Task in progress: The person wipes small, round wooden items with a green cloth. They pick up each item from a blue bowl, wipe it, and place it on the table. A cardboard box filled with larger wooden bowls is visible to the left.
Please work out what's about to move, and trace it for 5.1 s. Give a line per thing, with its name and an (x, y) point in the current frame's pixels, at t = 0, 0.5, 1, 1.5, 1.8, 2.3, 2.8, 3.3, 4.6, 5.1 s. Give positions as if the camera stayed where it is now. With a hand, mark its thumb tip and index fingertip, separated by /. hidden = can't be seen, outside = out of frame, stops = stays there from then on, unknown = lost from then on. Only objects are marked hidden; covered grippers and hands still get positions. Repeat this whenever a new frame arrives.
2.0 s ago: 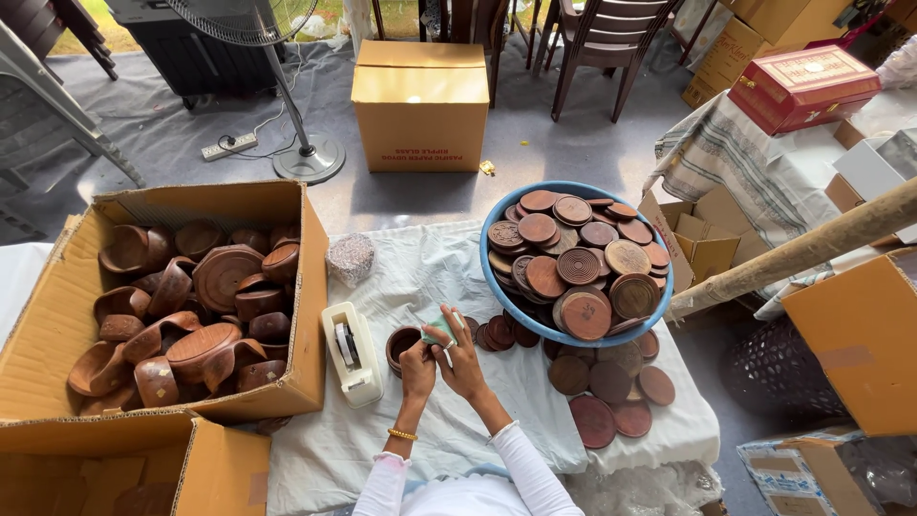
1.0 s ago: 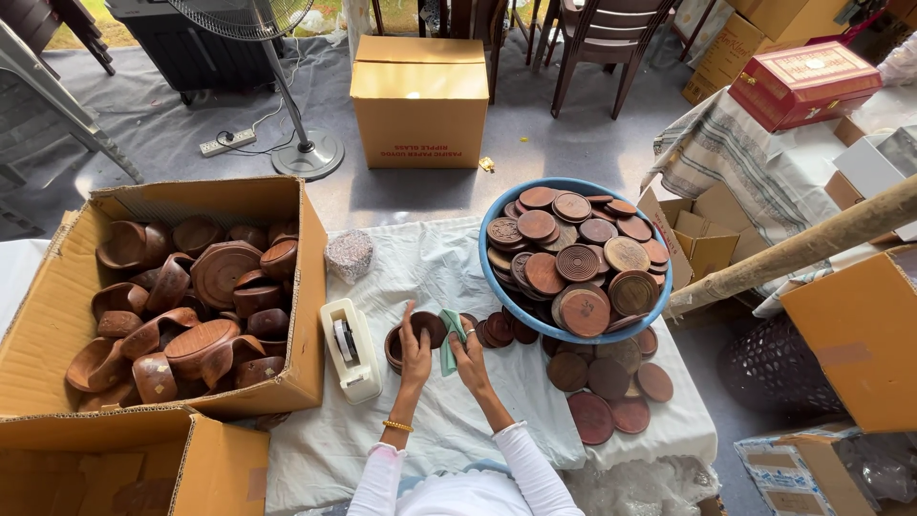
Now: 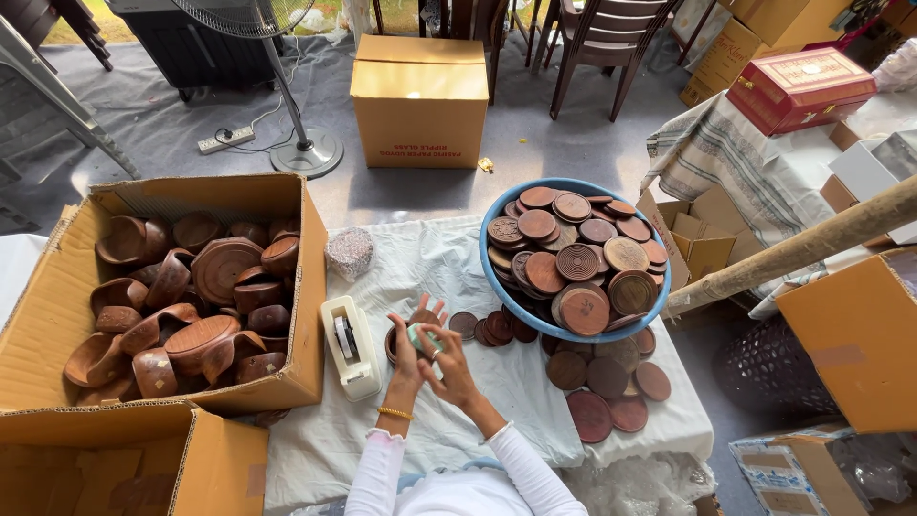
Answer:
green cloth: (421, 338) (433, 346) (428, 345) (428, 356) (445, 340) (440, 343) (427, 350) (436, 369) (465, 316) (457, 326)
dark round wooden coaster: (424, 325) (422, 334) (423, 332) (432, 330) (428, 337) (423, 344) (424, 340) (414, 342) (412, 338) (408, 337)
left hand: (387, 313)/(427, 294) (409, 312)/(429, 296) (395, 313)/(431, 299) (414, 312)/(450, 306) (409, 312)/(445, 304) (401, 315)/(446, 308) (408, 314)/(443, 308) (408, 315)/(412, 303) (431, 344)/(419, 323) (425, 339)/(418, 322)
right hand: (427, 357)/(418, 330) (432, 346)/(431, 331) (429, 347)/(426, 332) (425, 347)/(422, 335) (439, 323)/(440, 313) (427, 333)/(426, 322) (422, 341)/(421, 330) (426, 344)/(424, 339) (466, 319)/(471, 310) (447, 340)/(462, 317)

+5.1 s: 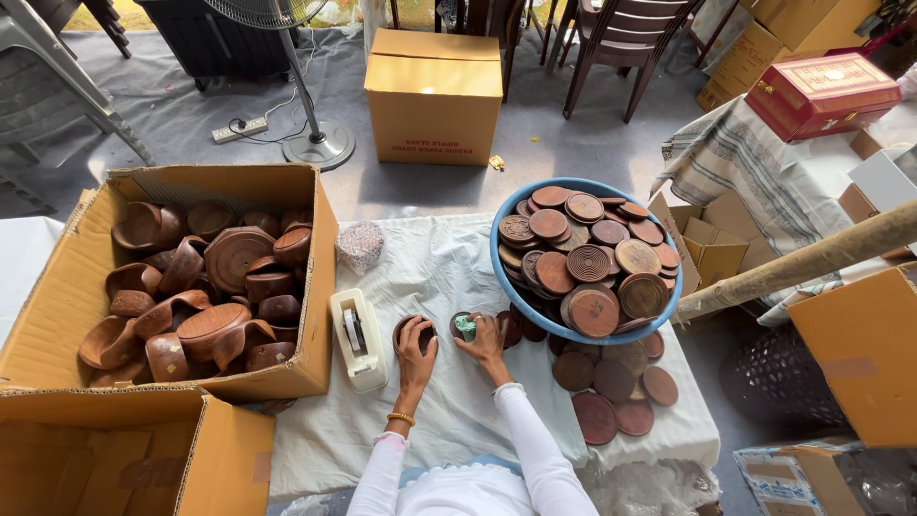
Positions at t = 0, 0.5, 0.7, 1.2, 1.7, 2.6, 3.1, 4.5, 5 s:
green cloth: (466, 327) (436, 346) (448, 344) (436, 326) (444, 327) (440, 334) (443, 339) (449, 343) (461, 340)
dark round wooden coaster: (463, 325) (431, 319) (437, 332) (431, 332) (435, 337) (436, 340) (437, 338) (428, 326) (440, 330)
left hand: (434, 339)/(428, 322) (404, 314)/(437, 298) (421, 318)/(451, 307) (414, 319)/(440, 304) (418, 324)/(445, 314) (447, 353)/(449, 325) (447, 356)/(452, 329) (438, 341)/(420, 297) (428, 325)/(437, 306)
right hand: (455, 340)/(470, 318) (436, 341)/(434, 321) (455, 332)/(446, 310) (440, 341)/(432, 319) (449, 339)/(439, 313) (446, 335)/(438, 322) (440, 346)/(435, 331) (443, 340)/(442, 328) (451, 333)/(451, 319)

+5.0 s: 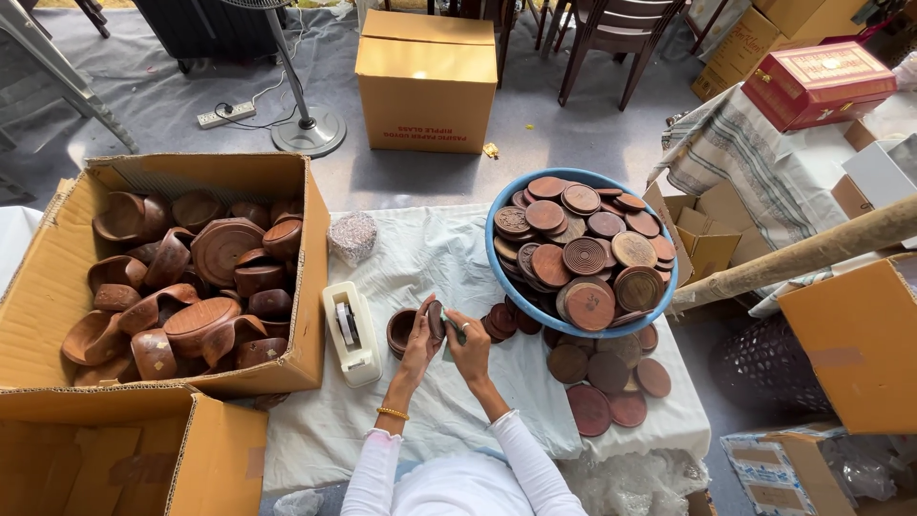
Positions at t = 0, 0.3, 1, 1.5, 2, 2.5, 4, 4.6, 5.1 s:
green cloth: (457, 331) (438, 359) (514, 323) (459, 328) (390, 312) (377, 300) (417, 319) (440, 310) (435, 306)
dark round wooden coaster: (436, 321) (441, 320) (414, 328) (414, 328) hidden hidden hidden hidden hidden
dark carved wooden coaster: hidden hidden (515, 320) (453, 335) (406, 299) (391, 286) (429, 309) (428, 316) (422, 309)
left hand: (424, 316)/(433, 297) (416, 311)/(422, 292) (470, 347)/(467, 332) (437, 313)/(472, 313) (375, 285)/(411, 266) (367, 276)/(394, 257) (399, 306)/(430, 287) (408, 311)/(430, 291) (400, 302)/(421, 283)
right hand: (447, 324)/(447, 310) (429, 344)/(426, 331) (501, 325)/(512, 311) (457, 329)/(466, 312) (400, 335)/(395, 306) (389, 321)/(378, 296) (429, 330)/(424, 308) (444, 317)/(437, 299) (438, 317)/(435, 294)

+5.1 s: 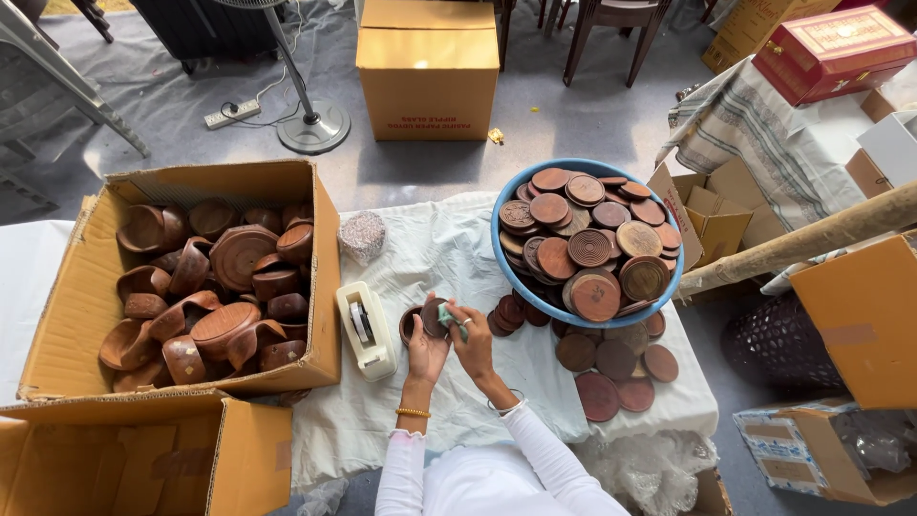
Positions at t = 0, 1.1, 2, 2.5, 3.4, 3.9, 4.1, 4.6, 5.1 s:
green cloth: (449, 317) (429, 321) (438, 325) (430, 334) (433, 319) (438, 319) (432, 320) (442, 327) (431, 314)
right hand: (451, 326)/(448, 306) (438, 328)/(433, 311) (443, 335)/(436, 318) (440, 342)/(432, 325) (442, 326)/(435, 313) (441, 325)/(435, 313) (440, 326)/(433, 315) (448, 335)/(444, 322) (438, 322)/(431, 309)

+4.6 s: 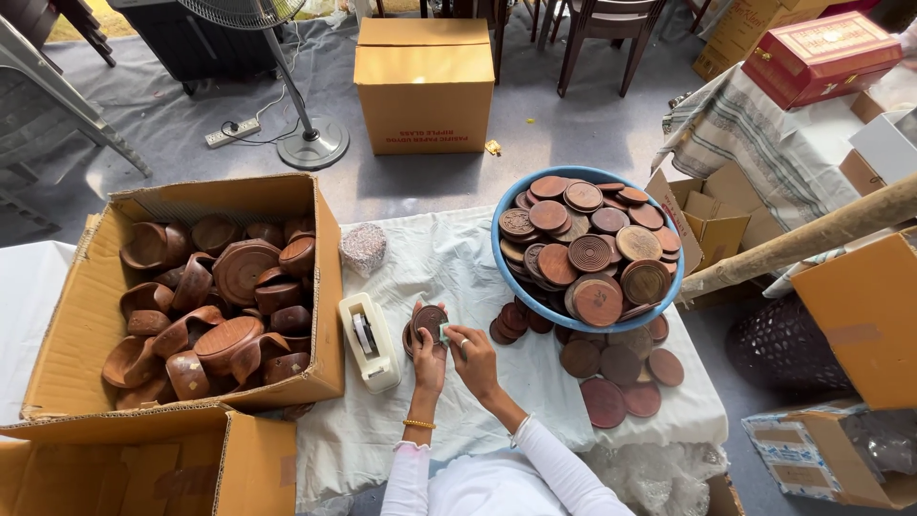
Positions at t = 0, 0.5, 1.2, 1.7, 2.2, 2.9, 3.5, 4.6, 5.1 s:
green cloth: (444, 333) (433, 320) (435, 325) (435, 329) (435, 336) (454, 337) (435, 314) (443, 314) (455, 304)
dark carved wooden coaster: (430, 322) (436, 324) (441, 324) (427, 321) (434, 322) (433, 334) (447, 335) (431, 315) (444, 319)
left hand: (420, 325)/(419, 301) (411, 327)/(430, 301) (410, 330)/(437, 307) (399, 326)/(423, 299) (404, 325)/(429, 301) (430, 328)/(427, 316) (448, 326)/(429, 307) (426, 310)/(423, 303) (441, 309)/(436, 301)
right hand: (451, 341)/(446, 328) (440, 328)/(433, 315) (435, 353)/(425, 338) (442, 339)/(435, 323) (442, 344)/(434, 329) (453, 335)/(453, 321) (443, 319)/(444, 306) (446, 330)/(445, 304) (458, 313)/(449, 294)

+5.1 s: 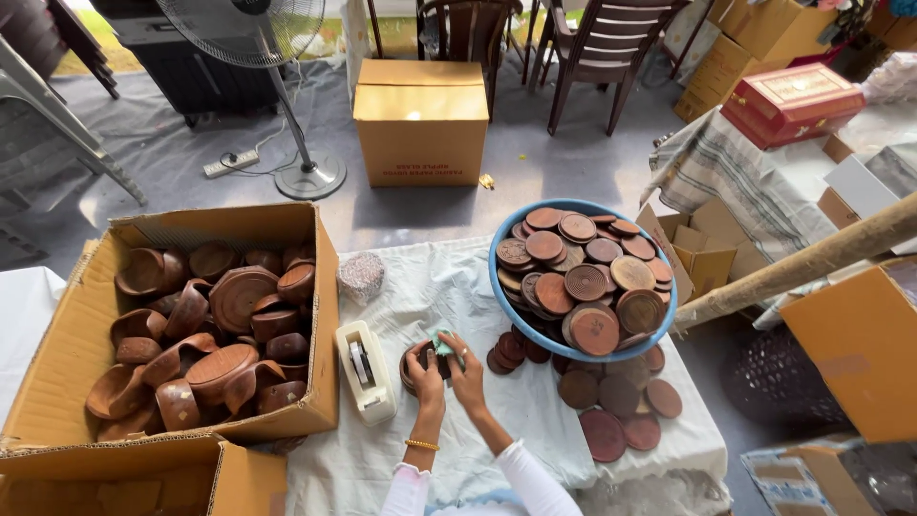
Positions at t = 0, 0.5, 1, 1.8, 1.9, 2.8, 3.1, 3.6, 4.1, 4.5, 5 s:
green cloth: (444, 345) (455, 362) (449, 370) (456, 372) (457, 369) (444, 377) (434, 387) (448, 374) (422, 379) (439, 371) (444, 376)
dark carved wooden coaster: (434, 360) (443, 371) (435, 377) (446, 399) (445, 399) (434, 394) (425, 358) (432, 384) (413, 363) (434, 376) (418, 366)
left hand: (431, 349)/(426, 341) (439, 366)/(448, 368) (430, 372)/(438, 375) (448, 400)/(449, 390) (448, 395)/(449, 388) (438, 389)/(441, 386) (427, 365)/(420, 355) (441, 387)/(434, 366) (401, 360)/(398, 360) (436, 376)/(429, 359) (410, 361)/(414, 348)
right hand: (447, 355)/(439, 335) (466, 371)/(453, 348) (451, 379)/(439, 357) (453, 373)/(450, 349) (453, 371)/(454, 355) (451, 363)/(444, 369) (437, 380)/(433, 384) (450, 370)/(446, 353) (429, 396)/(425, 365) (440, 369)/(436, 360) (445, 373)/(447, 356)

